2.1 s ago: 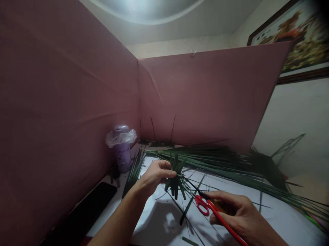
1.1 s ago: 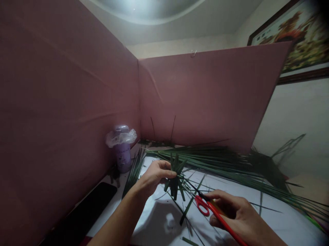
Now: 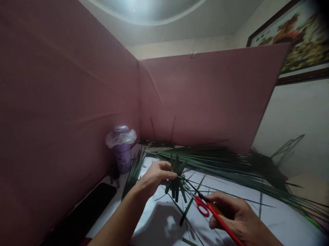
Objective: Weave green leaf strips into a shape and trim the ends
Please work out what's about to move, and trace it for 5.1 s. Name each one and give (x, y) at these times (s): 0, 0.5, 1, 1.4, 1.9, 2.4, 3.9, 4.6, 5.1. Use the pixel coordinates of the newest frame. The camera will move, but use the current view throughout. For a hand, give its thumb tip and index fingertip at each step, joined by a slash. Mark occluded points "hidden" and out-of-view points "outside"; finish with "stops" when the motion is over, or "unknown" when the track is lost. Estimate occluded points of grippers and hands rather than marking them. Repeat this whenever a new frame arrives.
woven green leaf figure: (177, 178) (175, 177) (171, 172) (172, 174) (186, 182) (199, 193) stops
scissors with red and yellow handles: (211, 206) (214, 203) (212, 204) (213, 201) (212, 198) hidden hidden hidden hidden
left hand: (178, 175)/(175, 173) (178, 173)/(172, 172) (173, 167)/(165, 166) (174, 168)/(167, 168) (185, 182)/(179, 179) (198, 190)/(194, 187) (186, 171)/(200, 184) (201, 189)/(200, 193) (201, 188)/(198, 193)
right hand: (206, 211)/(203, 208) (207, 213)/(206, 203) (208, 216)/(204, 206) (217, 205)/(210, 194) (212, 196)/(206, 194) (209, 192)/(208, 196) stops

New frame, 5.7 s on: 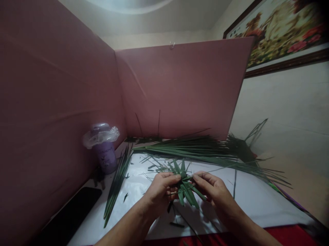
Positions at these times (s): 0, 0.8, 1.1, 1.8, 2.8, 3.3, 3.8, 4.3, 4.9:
woven green leaf figure: (184, 181) (185, 183) (186, 184) (187, 185) (167, 173) (160, 167) (162, 168) (164, 170) (167, 169)
scissors with red and yellow handles: hidden hidden hidden hidden (198, 186) (195, 178) (194, 181) (193, 186) (191, 186)
left hand: (183, 176)/(183, 180) (186, 184)/(188, 178) (185, 184)/(188, 178) (187, 183)/(192, 180) (168, 165)/(166, 167) (160, 161)/(158, 161) (162, 162)/(161, 162) (165, 163)/(165, 163) (166, 164)/(166, 167)
right hand: (193, 175)/(192, 181) (193, 176)/(193, 183) (193, 177)/(192, 182) (192, 177)/(193, 185) (208, 190)/(200, 183) (193, 189)/(188, 171) (188, 190)/(186, 177) stops

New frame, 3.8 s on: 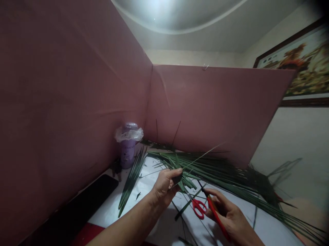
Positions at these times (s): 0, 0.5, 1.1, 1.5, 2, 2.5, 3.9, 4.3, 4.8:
woven green leaf figure: (181, 177) (183, 179) (185, 179) (187, 180) (188, 179) (187, 179) (191, 183) stops
scissors with red and yellow handles: (210, 200) (210, 205) (208, 204) (208, 205) (208, 205) (208, 206) (209, 208) (209, 209) (208, 210)
left hand: (182, 170)/(181, 171) (185, 172)/(184, 173) (185, 174)/(185, 177) (187, 175)/(186, 177) (188, 175)/(188, 178) (187, 174)/(185, 176) (192, 178)/(194, 182) stops

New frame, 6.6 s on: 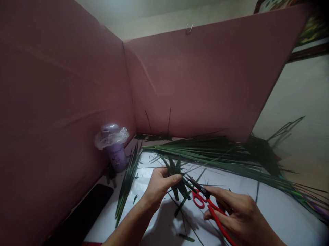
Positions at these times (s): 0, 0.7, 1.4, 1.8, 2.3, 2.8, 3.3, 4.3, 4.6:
left hand: (182, 175)/(184, 175) (184, 178)/(186, 178) (184, 178)/(186, 178) (179, 172)/(180, 173) (176, 170)/(178, 172) (179, 174)/(178, 176) (181, 176)/(181, 178) (184, 177)/(184, 180) (184, 177)/(185, 181)
right hand: (207, 209)/(202, 190) (209, 207)/(199, 189) (206, 210)/(201, 197) (205, 207)/(204, 195) (206, 200)/(208, 191) (202, 205)/(200, 194) (200, 207)/(200, 194) (199, 208)/(198, 197) (198, 208)/(198, 196)

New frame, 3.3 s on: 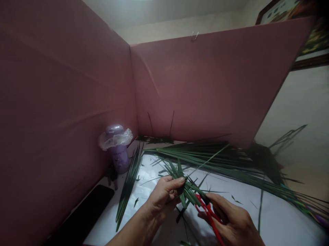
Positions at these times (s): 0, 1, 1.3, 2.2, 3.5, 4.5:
woven green leaf figure: (185, 185) (187, 187) (187, 187) (183, 183) (186, 184) (171, 173)
scissors with red and yellow handles: (210, 206) (210, 208) (210, 208) (213, 196) (210, 199) (222, 202)
left hand: (185, 180)/(185, 182) (188, 181)/(188, 185) (188, 182)/(189, 185) (185, 179)/(185, 179) (193, 187)/(194, 184) (176, 171)/(175, 169)
right hand: (204, 213)/(203, 200) (203, 214)/(201, 202) (202, 214)/(202, 202) (212, 198)/(210, 190) (211, 200)/(207, 187) (224, 216)/(214, 195)

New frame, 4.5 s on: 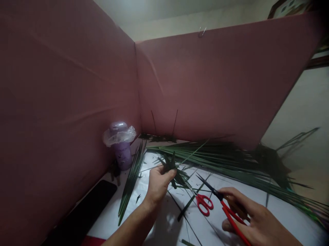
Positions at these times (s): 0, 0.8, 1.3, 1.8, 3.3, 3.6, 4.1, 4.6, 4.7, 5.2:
woven green leaf figure: (174, 172) (184, 179) (185, 180) (184, 180) (182, 180) (182, 180) (182, 181) (183, 181) (184, 181) (187, 184)
scissors with red and yellow handles: (225, 203) (223, 210) hidden hidden (222, 210) (222, 207) (223, 204) (218, 207) stops
left hand: (179, 170)/(178, 167) (189, 182)/(190, 181) (191, 182)/(190, 181) (190, 184)/(192, 181) (186, 178)/(187, 175) (185, 178)/(185, 176) (183, 176)/(180, 176) (183, 178)/(181, 176) (184, 179)/(183, 177) (187, 181)/(187, 182)
right hand: (226, 217)/(217, 195) (222, 216)/(212, 200) unknown

